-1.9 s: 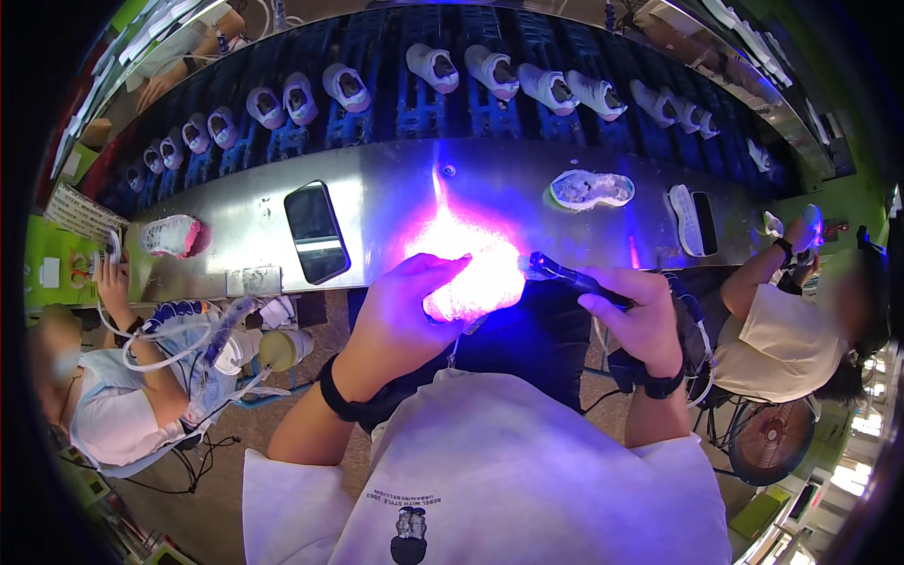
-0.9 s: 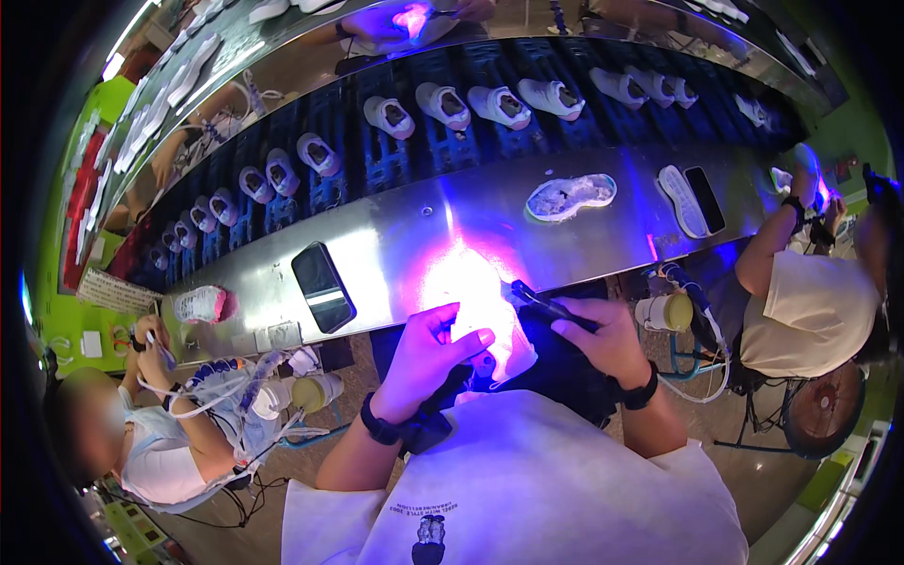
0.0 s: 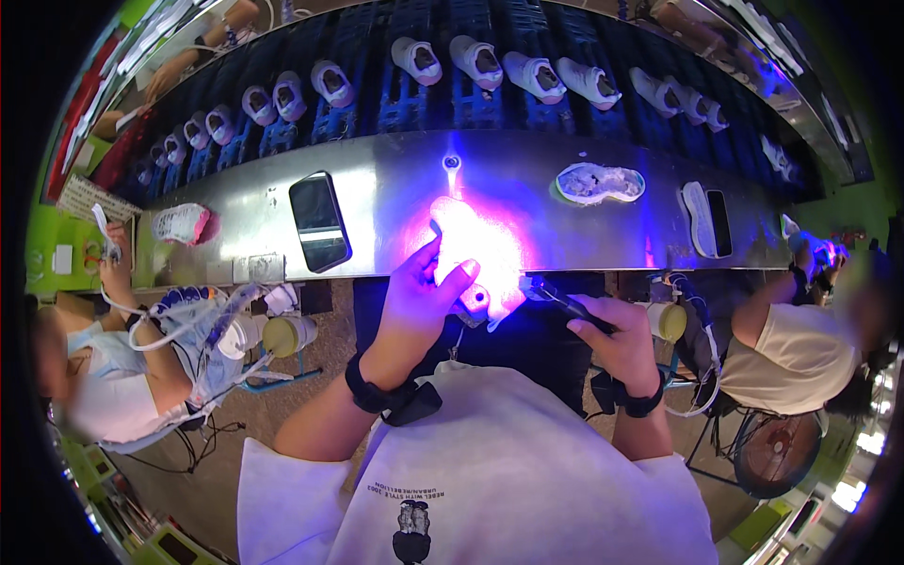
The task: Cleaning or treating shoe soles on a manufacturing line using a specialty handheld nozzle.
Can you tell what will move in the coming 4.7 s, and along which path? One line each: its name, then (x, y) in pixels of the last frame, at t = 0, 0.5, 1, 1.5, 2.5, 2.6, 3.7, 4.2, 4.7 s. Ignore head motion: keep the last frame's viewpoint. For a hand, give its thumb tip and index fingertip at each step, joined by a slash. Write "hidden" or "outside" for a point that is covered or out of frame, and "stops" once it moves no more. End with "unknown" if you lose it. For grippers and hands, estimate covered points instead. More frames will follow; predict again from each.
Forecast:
black handheld brush nozzle with hose: (569, 304) (575, 278) (562, 272) (557, 270) (580, 246) (592, 243) (612, 258) (613, 271) (600, 282)
white knit sneaker: (477, 261) (487, 266) (465, 270) (481, 284) (378, 79) (357, 70) (359, 80) stops
white knit sneaker: (476, 62) (476, 62) (476, 62) (476, 62) (476, 62) (476, 62) (493, 203) (570, 275) (578, 286)
left hand: (474, 264)/(466, 244) (460, 248)/(485, 278) (442, 248)/(470, 273) (447, 268)/(485, 285) (393, 91)/(362, 86) (379, 79)/(351, 80) (456, 246)/(466, 200) (515, 291)/(546, 250) (524, 303)/(551, 284)
right hand: (570, 328)/(570, 298) (597, 302)/(595, 266) (578, 296)/(573, 257) (570, 292)/(568, 257) (579, 279)/(581, 247) (589, 281)/(591, 250) (611, 274)/(612, 255) (613, 295)/(614, 261) (603, 304)/(602, 268)

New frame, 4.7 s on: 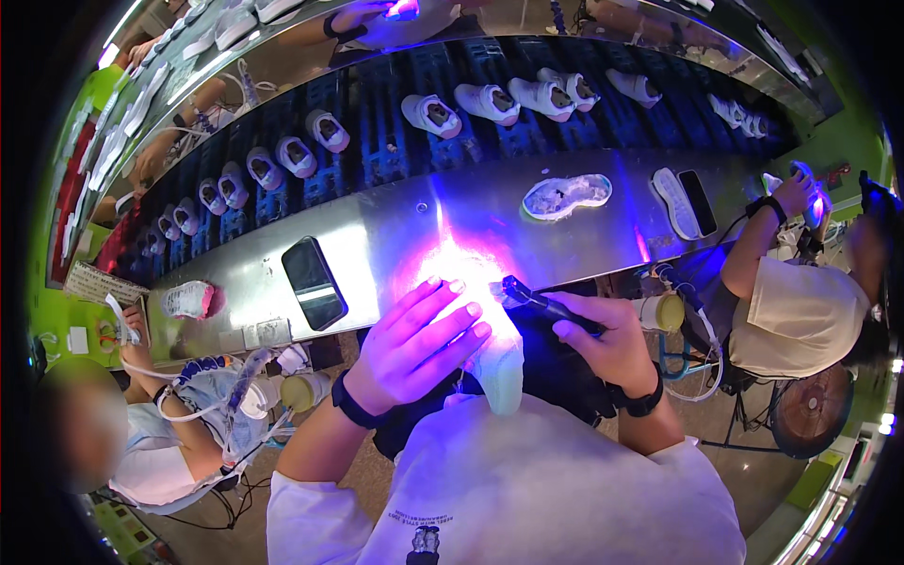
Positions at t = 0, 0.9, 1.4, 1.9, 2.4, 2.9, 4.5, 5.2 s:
black handheld brush nozzle with hose: (548, 307) (564, 318) (559, 321) (560, 314) (576, 304) (562, 290) (559, 308) (534, 294)
white knit sneaker: (484, 336) (497, 298) (478, 300) (476, 291) (494, 303) (488, 314) (468, 302) (460, 309)
left hand: (465, 346)/(483, 326) (467, 317)/(493, 279) (454, 320)/(473, 279) (452, 320)/(463, 269) (489, 337)/(488, 284) (501, 354)/(486, 291) (460, 284)/(468, 310) (435, 296)/(472, 311)
right hand: (555, 328)/(548, 293) (571, 336)/(560, 311) (565, 338)/(553, 312) (565, 335)/(561, 305) (576, 323)/(572, 293) (567, 311)/(557, 282) (578, 332)/(567, 298) (559, 314)/(545, 280)

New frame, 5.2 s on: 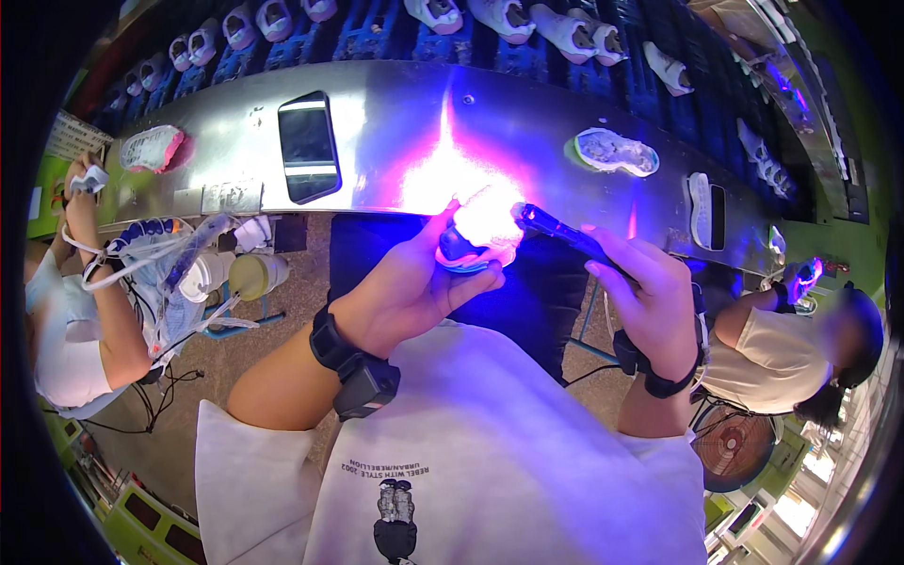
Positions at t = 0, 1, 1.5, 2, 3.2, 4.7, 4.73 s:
black handheld brush nozzle with hose: (571, 237) (570, 236) (608, 230) (618, 222) (612, 234) (592, 275) (593, 275)
white knit sneaker: (483, 226) (494, 111) outside stops
white knit sneaker: (501, 16) (501, 16) (501, 16) (483, 6) (580, 272) (558, 213) (558, 213)
left hand: (447, 201)/(485, 232) (468, 112)/(458, 97) (372, 3)/(349, 1) (495, 43)/(487, 8) (527, 264)/(575, 260) (498, 230)/(544, 187) (498, 230)/(543, 186)
right hand: (592, 269)/(590, 227) (578, 264)/(582, 223) (604, 264)/(613, 231) (614, 250)/(625, 223) (612, 264)/(621, 230) (587, 295)/(585, 270) (586, 294)/(585, 270)

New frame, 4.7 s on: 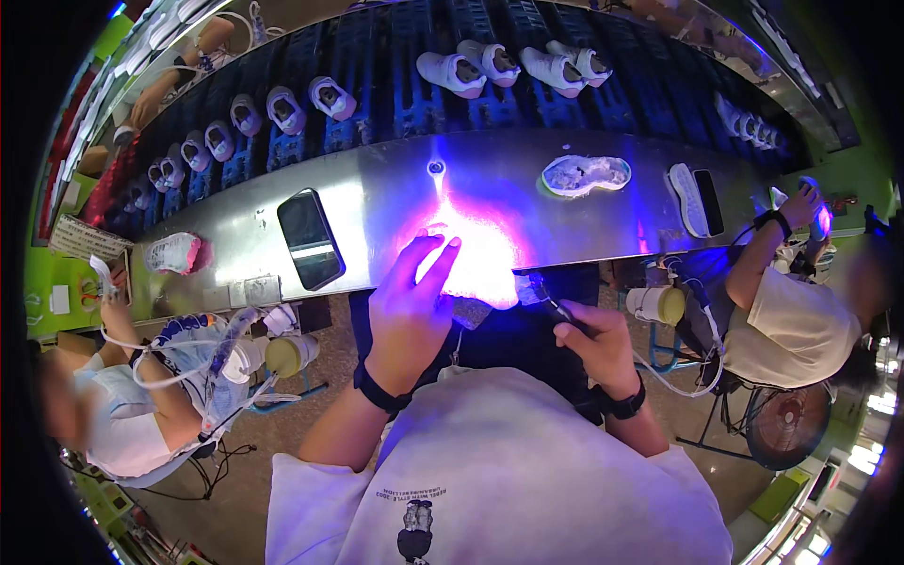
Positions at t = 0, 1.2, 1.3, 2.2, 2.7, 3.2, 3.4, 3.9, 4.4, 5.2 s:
black handheld brush nozzle with hose: (558, 308) (566, 269) (572, 259) (561, 290) (584, 299) (561, 268) (547, 264) (564, 267) (571, 260) (579, 289)
white knit sneaker: (475, 264) (487, 291) (487, 287) (495, 288) (491, 266) (481, 273) (472, 274) (496, 285) (482, 268) (490, 264)
left hand: (439, 291)/(460, 240) (495, 324)/(482, 267) (495, 330)/(479, 266) (499, 300)/(494, 282) (497, 261)/(494, 269) (444, 258)/(473, 270) (441, 263)/(477, 271) (463, 273)/(492, 265) (461, 284)/(479, 246) (472, 286)/(495, 265)
right hand: (553, 330)/(549, 304) (571, 293)/(567, 267) (570, 285)/(568, 258) (570, 309)/(566, 281) (587, 323)/(588, 295) (584, 291)/(577, 259) (565, 287)/(558, 253) (560, 288)/(558, 253) (578, 285)/(580, 255) (592, 310)/(586, 272)

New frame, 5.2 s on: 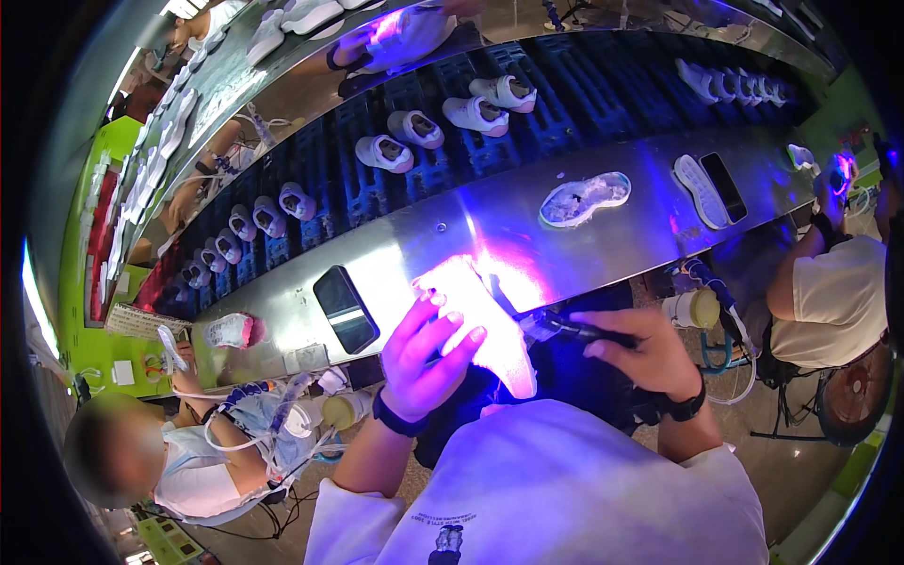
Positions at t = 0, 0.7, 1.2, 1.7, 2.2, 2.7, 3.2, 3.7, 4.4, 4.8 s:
black handheld brush nozzle with hose: (576, 329) (613, 214) (613, 214) (613, 214) (613, 214) (613, 214) (613, 214) (625, 215) (613, 219) (641, 227)
white knit sneaker: (480, 325) (504, 322) (533, 338) (536, 335) (539, 328) (540, 310) (538, 271) (330, 182) (323, 193) (323, 193)
white knit sneaker: (415, 129) (415, 129) (415, 129) (415, 129) (415, 129) (415, 129) (415, 129) (415, 129) (388, 138) (532, 209)
left hand: (468, 347)/(478, 330) (473, 341)/(510, 333) (504, 348)/(540, 354) (519, 338)/(559, 339) (500, 338)/(544, 321) (524, 353)/(490, 284) (539, 309)/(498, 249) (338, 172)/(323, 180) (421, 161)/(394, 127) (491, 277)/(489, 234)
right hand: (591, 349)/(578, 313) (606, 314)/(615, 306) (567, 385)/(588, 386) (575, 379)/(582, 377) (594, 390)/(597, 388) (616, 329)/(611, 304) (635, 276)/(622, 249) (632, 238)/(634, 203) (617, 237)/(626, 216) (638, 245)/(636, 231)

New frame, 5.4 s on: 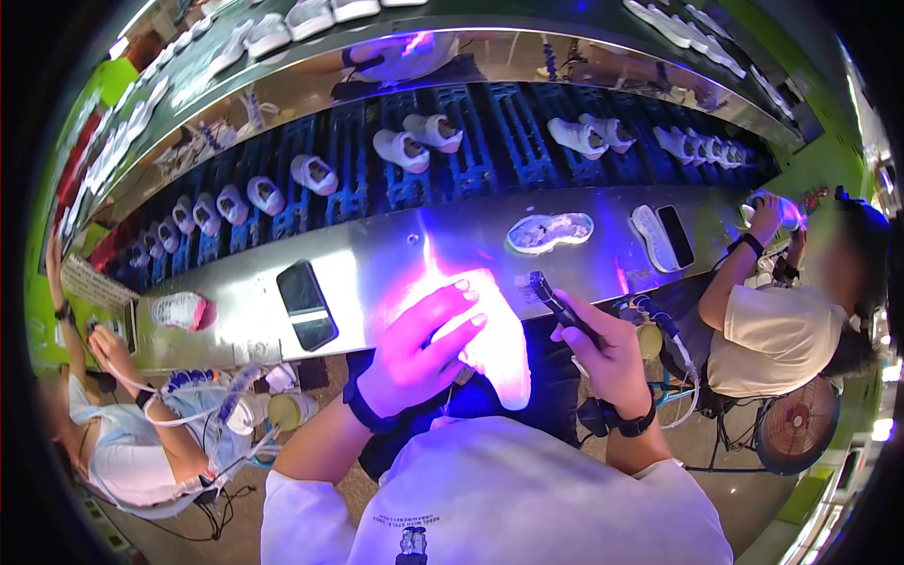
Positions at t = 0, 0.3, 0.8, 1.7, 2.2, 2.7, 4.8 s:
black handheld brush nozzle with hose: (564, 309) (530, 308) (555, 348) (549, 356) (542, 339) (543, 310) (511, 325)
white knit sneaker: (487, 336) (472, 360) (483, 330) (469, 326) (465, 335) (475, 330) (448, 327)
left hand: (466, 348)/(478, 313) (451, 371)/(472, 359) (463, 346)/(486, 329) (441, 347)/(462, 305) (447, 357)/(456, 312) (484, 370)/(467, 313) (427, 315)/(448, 334)
right hand: (562, 335)/(558, 293) (544, 331)/(534, 288) (558, 367)/(547, 329) (550, 377)/(536, 345) (557, 359)/(542, 327) (544, 330)/(537, 301) (542, 343)/(520, 310)

